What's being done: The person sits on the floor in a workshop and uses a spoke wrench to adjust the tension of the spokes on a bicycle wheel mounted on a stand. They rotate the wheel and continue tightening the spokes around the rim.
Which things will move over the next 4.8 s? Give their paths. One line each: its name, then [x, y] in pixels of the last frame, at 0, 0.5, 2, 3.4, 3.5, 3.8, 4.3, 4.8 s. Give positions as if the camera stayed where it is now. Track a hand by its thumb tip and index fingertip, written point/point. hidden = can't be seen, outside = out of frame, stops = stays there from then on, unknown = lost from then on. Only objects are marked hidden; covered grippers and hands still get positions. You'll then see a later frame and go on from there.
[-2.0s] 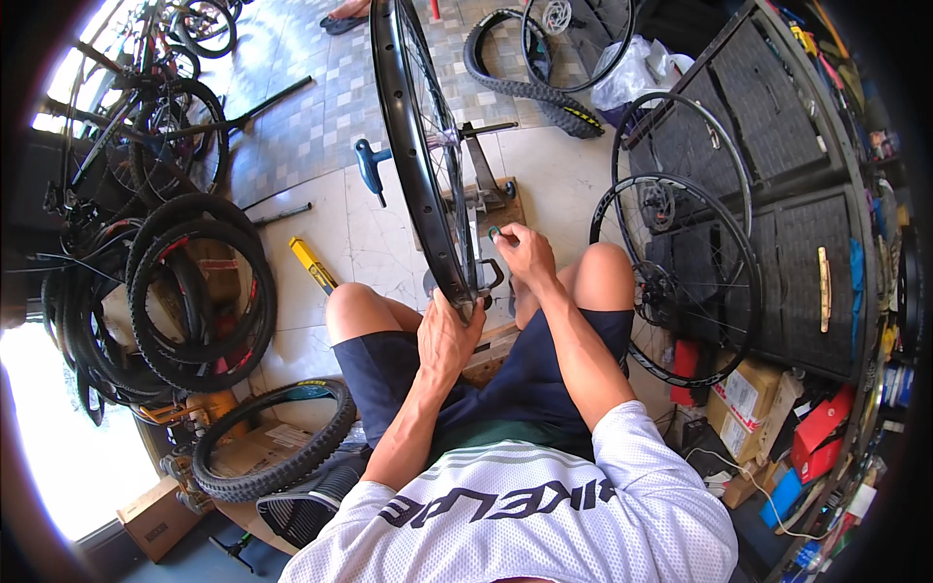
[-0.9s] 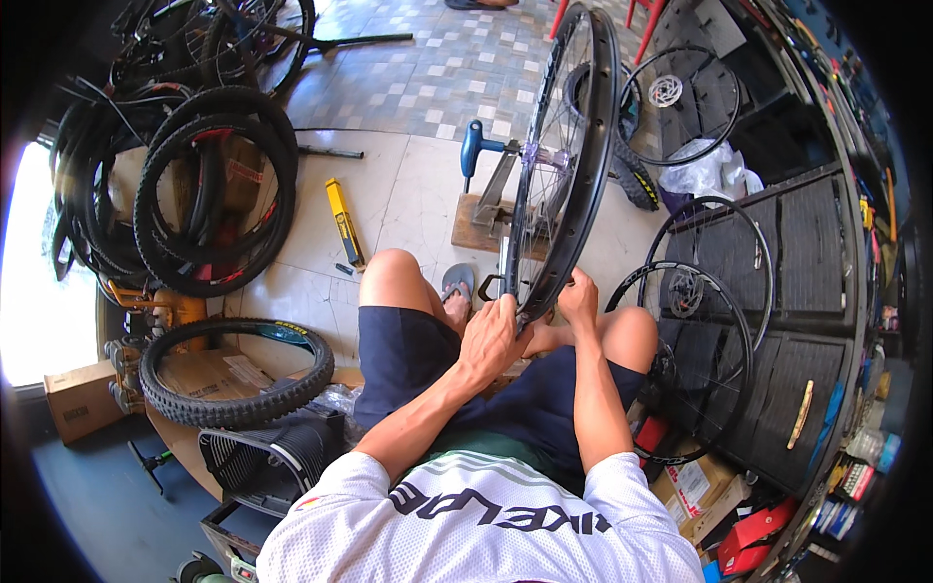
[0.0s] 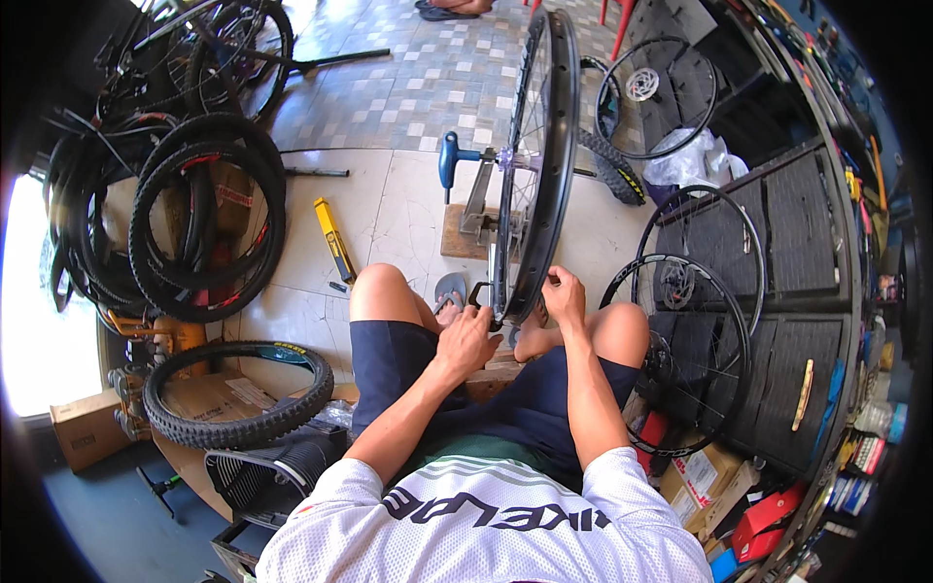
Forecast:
black bicycle wheel with purple hub: [536, 163] [536, 163] [536, 163] [523, 186] [524, 186] [524, 182] [529, 181] [502, 165]
small green spoke wrench: [553, 278] [538, 266] [537, 262] [538, 280] [540, 280] [540, 276] [538, 278] [515, 278]
left hand: [501, 335]/[487, 316] [513, 322]/[488, 325] [488, 319]/[480, 310] [493, 240]/[502, 234] [494, 239]/[501, 233] [507, 224]/[507, 220] [501, 246]/[500, 251] [492, 253]/[493, 253]
right hand: [541, 272]/[545, 272] [540, 270]/[542, 271] [540, 266]/[543, 267] [529, 279]/[533, 278] [530, 279]/[533, 278] [533, 275]/[535, 274] [532, 277]/[536, 276] [515, 282]/[518, 286]

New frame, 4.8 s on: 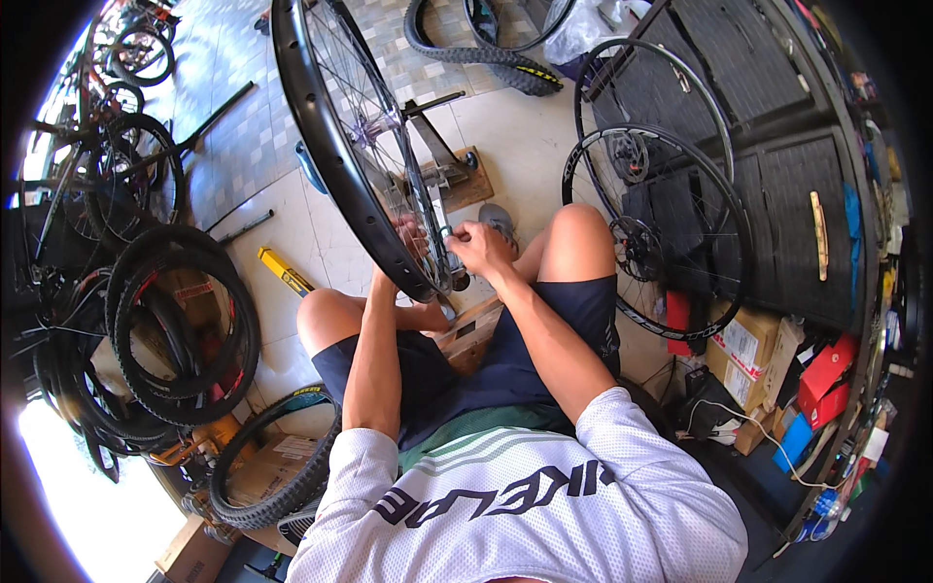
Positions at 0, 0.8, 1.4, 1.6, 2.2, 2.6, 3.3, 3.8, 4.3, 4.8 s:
black bicycle wheel with purple hub: [364, 138] [351, 137] [350, 138] [350, 138] [350, 141] stops
right hand: [449, 239]/[456, 239] [445, 242]/[454, 242] [446, 237]/[455, 238] [446, 236]/[454, 236] [443, 238]/[452, 237] [434, 242]/[445, 242] [421, 248]/[429, 239] [427, 238]/[436, 233] [443, 239]/[432, 236] [436, 243]/[424, 241]

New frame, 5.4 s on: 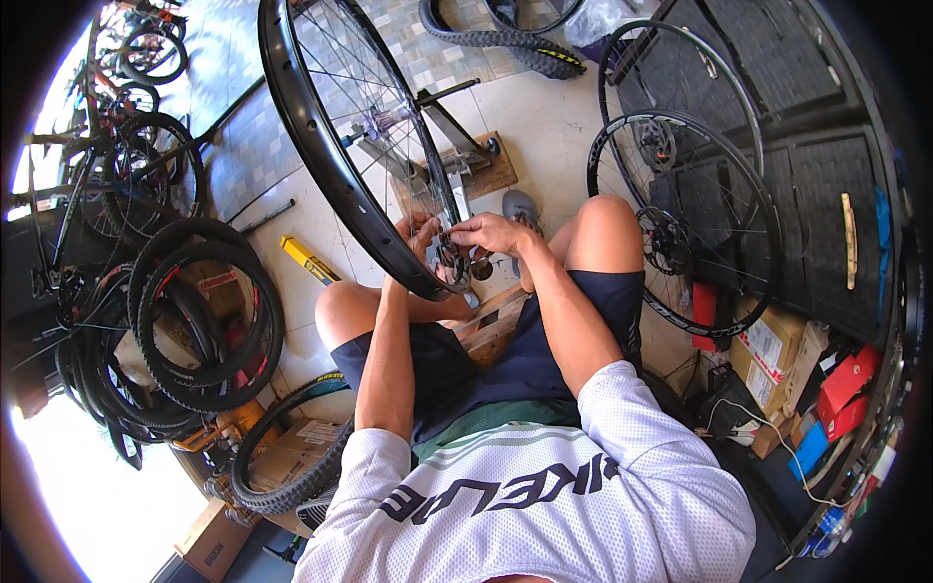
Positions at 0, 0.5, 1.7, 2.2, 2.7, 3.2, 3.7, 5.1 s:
small green spoke wrench: [448, 235] [449, 234] [454, 228] [455, 228] [456, 235] [466, 216] [448, 228] [472, 219]
left hand: [432, 217]/[434, 221] [435, 218]/[434, 219] [428, 217]/[431, 204] [444, 234]/[450, 230] [449, 227]/[439, 240] [435, 208]/[436, 201] [431, 213]/[433, 207] [449, 212]/[450, 206]
right hand: [452, 239]/[445, 239] [439, 246]/[458, 236] [458, 231]/[451, 228] [456, 244]/[456, 218] [456, 240]/[455, 234] [464, 223]/[470, 220] [448, 237]/[450, 232] [469, 217]/[468, 211]

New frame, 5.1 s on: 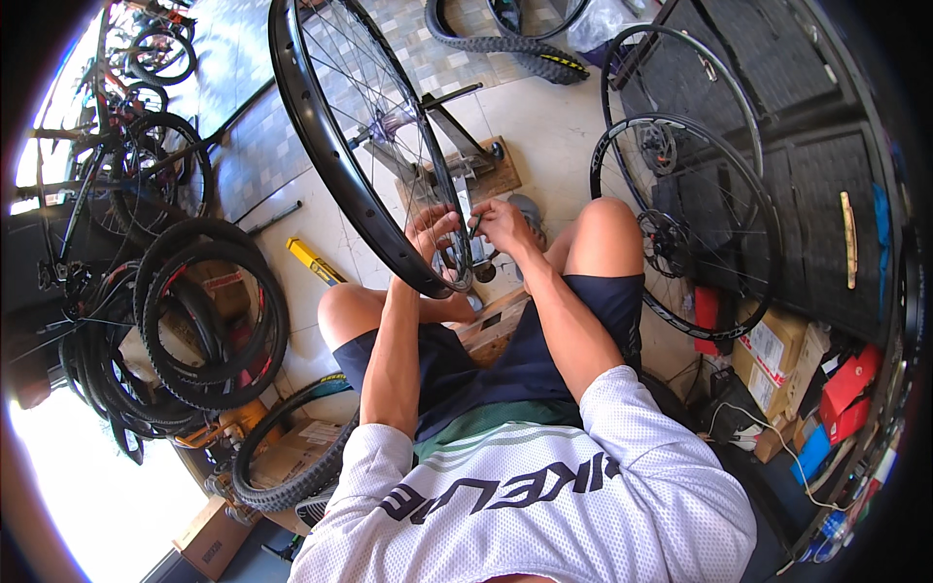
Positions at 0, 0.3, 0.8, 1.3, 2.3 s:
black bicycle wheel with purple hub: [369, 136] [369, 137] [372, 137] [438, 126] [411, 132]
left hand: [450, 214]/[451, 209] [449, 216]/[450, 210] [454, 231]/[453, 230] stops
right hand: [470, 219]/[470, 214] [465, 232]/[457, 229] [458, 244]/[456, 221] [471, 231]/[472, 224] [473, 226]/[480, 224]

